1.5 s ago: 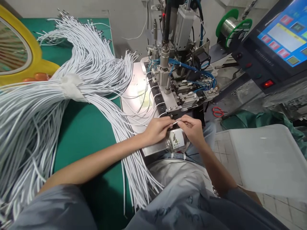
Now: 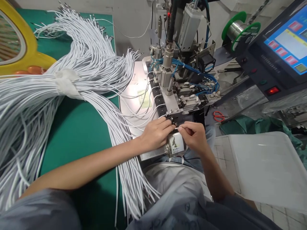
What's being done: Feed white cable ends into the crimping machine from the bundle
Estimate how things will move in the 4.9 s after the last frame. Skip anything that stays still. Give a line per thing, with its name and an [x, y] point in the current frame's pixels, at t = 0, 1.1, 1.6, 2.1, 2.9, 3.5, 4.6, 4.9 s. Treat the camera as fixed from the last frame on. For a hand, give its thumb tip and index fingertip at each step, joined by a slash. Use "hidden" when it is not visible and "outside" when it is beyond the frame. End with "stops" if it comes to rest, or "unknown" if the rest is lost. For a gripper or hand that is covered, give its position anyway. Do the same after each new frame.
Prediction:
white cable: [176, 128] [177, 123] [176, 123] [176, 123] [164, 119] [159, 117] stops
white cable: hidden hidden hidden hidden hidden [167, 164] [180, 130] [180, 129]
left hand: [169, 129]/[174, 128] [165, 128]/[175, 124] [167, 129]/[174, 125] [167, 129]/[174, 125] [158, 123]/[160, 122] [182, 142]/[185, 139] [177, 131]/[182, 133] [175, 131]/[181, 133]
right hand: [178, 128]/[179, 136] [178, 124]/[178, 127] [178, 121]/[176, 123] [180, 122]/[178, 122] [168, 152]/[165, 153] unknown

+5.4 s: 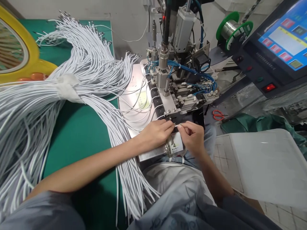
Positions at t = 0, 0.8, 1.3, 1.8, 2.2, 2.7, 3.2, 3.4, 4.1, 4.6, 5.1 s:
white cable: [176, 126] [174, 124] [174, 124] [174, 124] [168, 127] [164, 117] [158, 118] stops
white cable: hidden hidden hidden hidden hidden [137, 160] [164, 165] [184, 143] [181, 136] [180, 134] [178, 132]
left hand: [172, 130]/[173, 130] [165, 128]/[169, 126] [164, 129]/[173, 123] [164, 129]/[173, 123] [159, 130]/[159, 132] [157, 124]/[158, 122] [185, 150]/[182, 150] [183, 146]/[185, 140] [181, 138]/[186, 139] [179, 138]/[183, 142] [171, 133]/[175, 132]
right hand: [179, 126]/[179, 134] [178, 122]/[177, 125] [176, 123]/[177, 125] [176, 121]/[176, 123] [183, 121]/[183, 126] [138, 165]/[134, 158] [163, 158]/[168, 164] [184, 145]/[186, 144] [185, 136]/[181, 135] [184, 133]/[179, 135] [182, 132]/[184, 141]

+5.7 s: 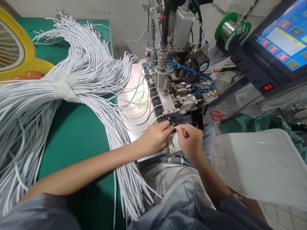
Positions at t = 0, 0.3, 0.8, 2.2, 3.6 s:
left hand: [169, 131]/[172, 132] [172, 130]/[175, 132] [181, 136]/[178, 137] [162, 130]/[172, 123] [163, 129]/[171, 125]
right hand: [178, 127]/[178, 136] [179, 127]/[179, 134] [180, 128]/[178, 122] [176, 123]/[176, 127] [174, 121]/[175, 124]

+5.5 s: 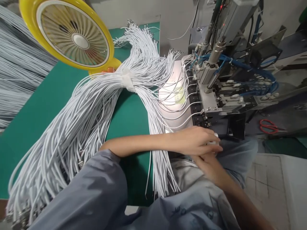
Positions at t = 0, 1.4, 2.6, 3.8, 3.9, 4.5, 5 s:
white cable: [211, 143] [213, 123] [205, 121] [206, 122] [201, 123] [198, 113] [193, 111]
white cable: hidden hidden hidden hidden hidden [169, 151] [207, 143]
left hand: [221, 147]/[215, 145] [212, 123]/[211, 130] [197, 124]/[201, 123] [196, 125]/[201, 123] [193, 125]/[193, 126] [189, 116]/[189, 119] [222, 146]/[219, 142]

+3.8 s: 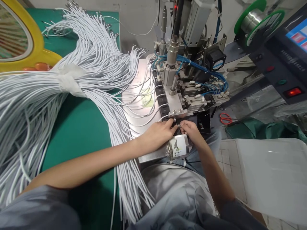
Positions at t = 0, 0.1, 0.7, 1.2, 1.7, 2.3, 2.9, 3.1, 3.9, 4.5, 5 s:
white cable: [177, 126] [173, 127] [169, 118] [164, 115] stops
white cable: hidden hidden [137, 169] [175, 155] [193, 151] [196, 165] [192, 158] [191, 159] [190, 155] [191, 139] [189, 133]
left hand: [167, 131]/[172, 128] [164, 131]/[165, 132] [159, 122]/[161, 125] [189, 153]/[189, 147] [186, 149]/[190, 144] [194, 165]/[192, 167] [189, 159]/[187, 164] [188, 157]/[186, 162] [180, 152]/[181, 151] [185, 142]/[182, 147] [187, 136]/[185, 141]
right hand: [179, 123]/[182, 128] [179, 122]/[183, 128] [143, 171]/[137, 168] [168, 159]/[168, 166] [196, 148]/[201, 146] [197, 158]/[193, 159] [192, 154]/[190, 156] [192, 155]/[190, 157] [191, 153]/[189, 161] [191, 137]/[193, 130] [193, 131]/[192, 132]

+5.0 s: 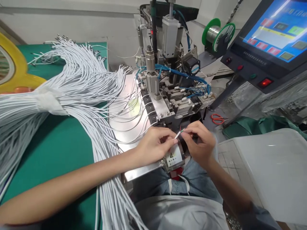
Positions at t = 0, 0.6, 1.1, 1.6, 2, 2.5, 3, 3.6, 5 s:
white cable: [178, 134] [171, 130] [171, 130] [170, 130] [170, 131] [159, 126] [163, 125] [155, 126] [155, 126]
white cable: hidden hidden hidden hidden hidden hidden [123, 178] [180, 160] [183, 145]
left hand: [178, 139]/[177, 145] [166, 134]/[166, 140] [162, 137]/[167, 136] [159, 138]/[167, 135] [160, 138]/[167, 135] [152, 135]/[154, 139] [153, 128]/[155, 132] [190, 171]/[185, 164] [176, 149]/[179, 147]
right hand: [183, 132]/[182, 134] [176, 129]/[175, 133] [172, 130]/[173, 133] [171, 130]/[173, 133] [170, 128]/[173, 133] [181, 137]/[179, 144] [125, 184]/[120, 181] [179, 164]/[180, 167] [186, 146]/[183, 150]

